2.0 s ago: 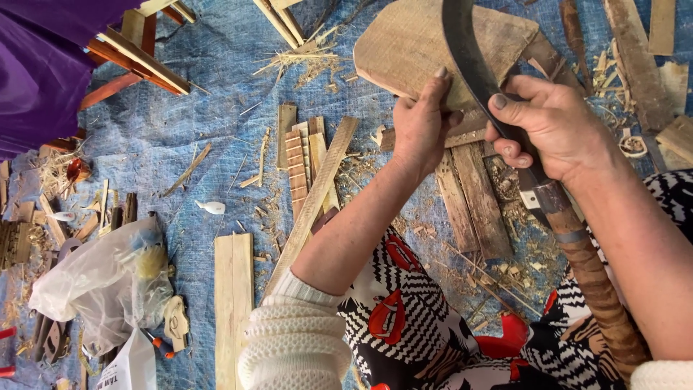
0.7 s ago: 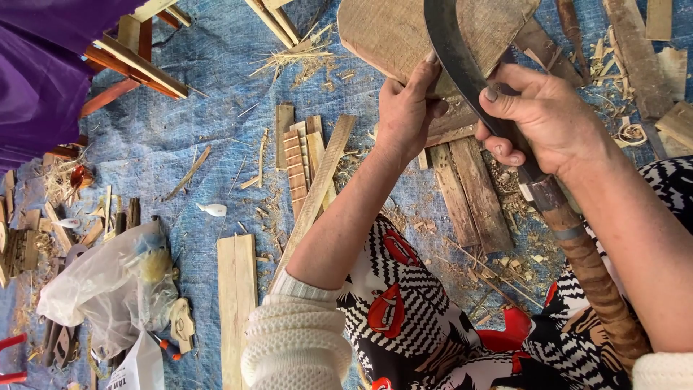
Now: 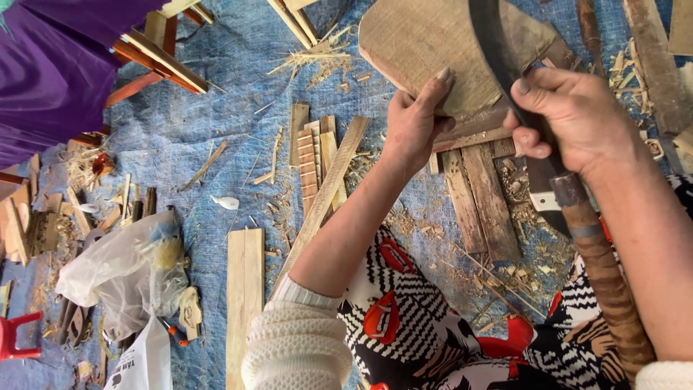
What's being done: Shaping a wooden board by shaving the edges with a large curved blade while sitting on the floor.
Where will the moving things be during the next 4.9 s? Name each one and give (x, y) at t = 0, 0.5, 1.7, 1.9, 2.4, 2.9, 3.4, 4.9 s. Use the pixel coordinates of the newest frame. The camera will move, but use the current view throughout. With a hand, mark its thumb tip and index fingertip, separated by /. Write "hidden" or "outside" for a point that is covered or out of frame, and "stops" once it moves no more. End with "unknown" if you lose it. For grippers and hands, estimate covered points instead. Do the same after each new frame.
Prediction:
rounded wooden board: (449, 52) (437, 59) (436, 53) (432, 51) (439, 55) (444, 58) (445, 56) (432, 46)
curved billhook with wrapped handle: (561, 171) (527, 193) (539, 195) (538, 191) (541, 188) (555, 180) (574, 169) (555, 169)
left hand: (445, 78)/(440, 94) (398, 69)/(416, 82) (398, 68)/(410, 78) (397, 69)/(408, 77) (410, 72)/(416, 79) (412, 72)/(418, 86) (410, 73)/(417, 79) (407, 67)/(409, 72)
right hand: (521, 87)/(519, 90) (481, 122)/(520, 46) (493, 119)/(524, 50) (497, 116)/(524, 50) (498, 112)/(535, 45) (516, 96)/(529, 42) (540, 82)/(539, 45) (518, 85)/(532, 31)

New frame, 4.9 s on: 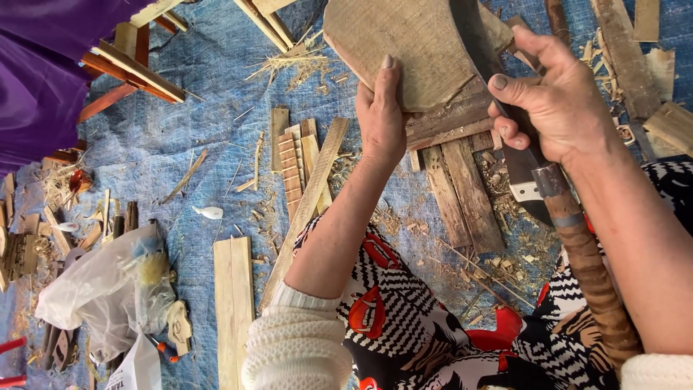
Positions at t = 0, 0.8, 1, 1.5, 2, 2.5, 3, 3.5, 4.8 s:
rounded wooden board: (414, 46) (414, 44) (420, 45) (421, 51) (422, 52) (418, 53) (393, 34) (402, 38) (486, 100)
curved billhook with wrapped handle: (540, 163) (528, 170) (532, 168) (532, 168) (526, 174) (520, 176) (553, 166) (601, 165) (561, 190)
left hand: (390, 67)/(393, 72) (389, 63)/(391, 76) (394, 63)/(397, 74) (391, 68)/(399, 77) (395, 69)/(406, 77) (388, 70)/(399, 78) (383, 58)/(383, 60) (382, 72)/(382, 54) (472, 110)/(462, 83)
right hand: (499, 81)/(510, 27) (486, 93)/(512, 23) (489, 88)/(516, 22) (490, 91)/(510, 32) (480, 98)/(512, 25) (476, 102)/(510, 33) (530, 60)/(501, 60) (593, 37)/(546, 46) (513, 97)/(559, 24)

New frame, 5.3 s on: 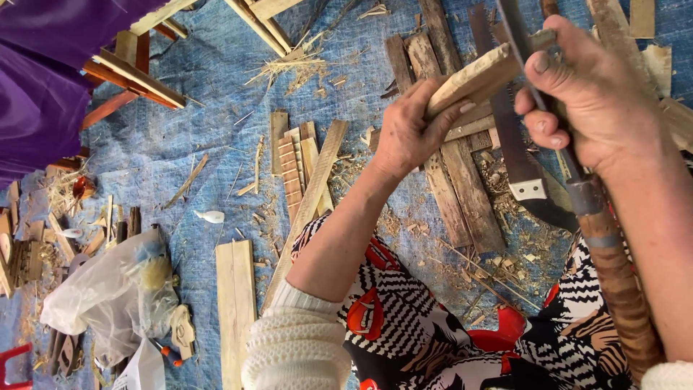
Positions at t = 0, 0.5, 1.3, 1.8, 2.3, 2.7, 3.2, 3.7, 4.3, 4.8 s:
rounded wooden board: (485, 76) (463, 74) (462, 84) (466, 74) (468, 78) (450, 37) (452, 40) (419, 49) (413, 41) (412, 35)
curved billhook with wrapped handle: (575, 175) (557, 189) (557, 190) (561, 189) (567, 170) (564, 174) (590, 158) (537, 195) (537, 198) (541, 206)
left hand: (463, 107)/(453, 84) (440, 104)/(434, 78) (438, 110)/(433, 87) (435, 106)/(441, 76) (455, 97)/(457, 75) (413, 62)/(421, 25) (406, 86)/(332, 44) (429, 71)/(441, 77) (428, 65)/(434, 81) (422, 61)/(435, 69)
right hand: (543, 60)/(539, 48) (526, 85)/(513, 27) (524, 82)/(511, 37) (526, 81)/(509, 20) (547, 34)/(517, 82) (529, 58)/(527, 66) (566, 32)/(561, 80) (477, 114)/(515, 25) (471, 124)/(503, 42) (475, 129)/(510, 44)

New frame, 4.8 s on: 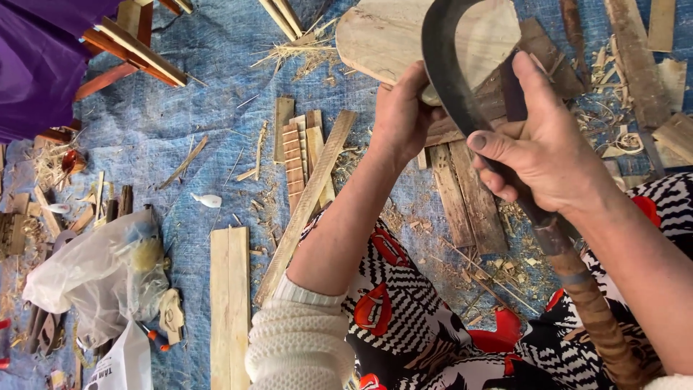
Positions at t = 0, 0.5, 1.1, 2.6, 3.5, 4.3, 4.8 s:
rounded wooden board: (420, 39) (426, 51) (433, 58) (420, 53) (430, 67) (454, 69) (474, 68)
curved billhook with wrapped handle: (539, 217) (543, 214) (545, 215) (532, 210) (551, 189) (609, 173) (623, 183)
left hand: (428, 65)/(441, 74) (428, 73)/(441, 78) (431, 79)/(448, 82) (416, 76)/(434, 77) (425, 86)/(437, 84) (421, 96)/(425, 91) (426, 111)/(428, 103)
right hand: (479, 137)/(517, 53) (480, 135)/(532, 36) (488, 132)/(529, 43) (474, 129)/(512, 46) (502, 103)/(512, 51) (576, 56)/(578, 33) (641, 35)/(578, 38)

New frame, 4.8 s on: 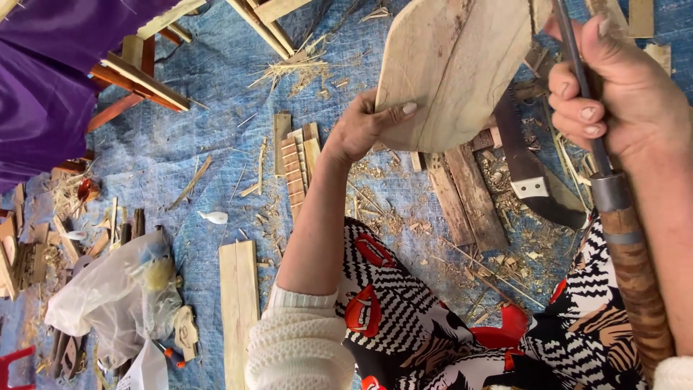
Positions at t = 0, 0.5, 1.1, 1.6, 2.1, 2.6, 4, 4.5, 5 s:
rounded wooden board: (455, 67) (445, 87) (431, 84) (340, 95) (403, 139) (449, 151) (426, 142) stops
curved billhook with wrapped handle: (603, 168) (557, 174) (553, 163) (619, 99) (676, 44) (675, 151) (546, 119) stops
hand saw with black handle: (511, 130) (511, 130) (511, 130) (511, 130) (511, 130) (511, 130) (457, 126) (450, 114) (446, 107)
left hand: (411, 112)/(413, 104) (425, 100)/(413, 74) (429, 91)/(411, 71) (312, 46)/(304, 53) (396, 115)/(384, 120) (440, 127)/(425, 124) (456, 143)/(425, 110) stops
right hand: (602, 24)/(548, 32) (521, 67)/(499, 39) (522, 47)/(511, 67) unknown

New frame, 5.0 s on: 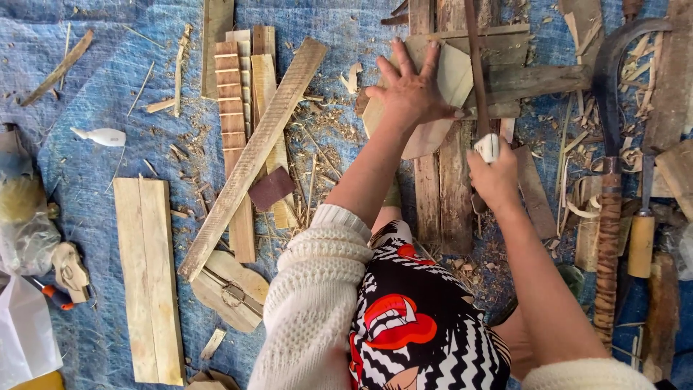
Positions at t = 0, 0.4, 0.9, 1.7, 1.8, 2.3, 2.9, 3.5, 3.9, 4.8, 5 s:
rounded wooden board: (420, 97) (422, 99) (426, 90) (415, 81) (406, 78) stops
hand saw with black handle: (478, 70) (483, 103) (487, 90) (477, 80) (470, 78) (469, 78) (469, 77) (473, 124) (460, 56) (461, 66) (466, 122)
left hand: (460, 113)/(435, 44) (461, 122)/(443, 47) (466, 104)/(443, 39) (358, 74)/(366, 81) (354, 73)/(363, 82) (453, 105)/(428, 26) (448, 104)/(429, 31) (449, 101)/(427, 31) stops
right hand: (475, 159)/(481, 152) (481, 201)/(488, 195) (480, 177)/(490, 166) (479, 167)/(485, 156) (474, 165)/(480, 152) (472, 172)/(480, 153) (468, 170)/(481, 155) (479, 220)/(486, 203) (462, 136)/(471, 119) (463, 151)/(486, 131) (472, 217)/(484, 197)

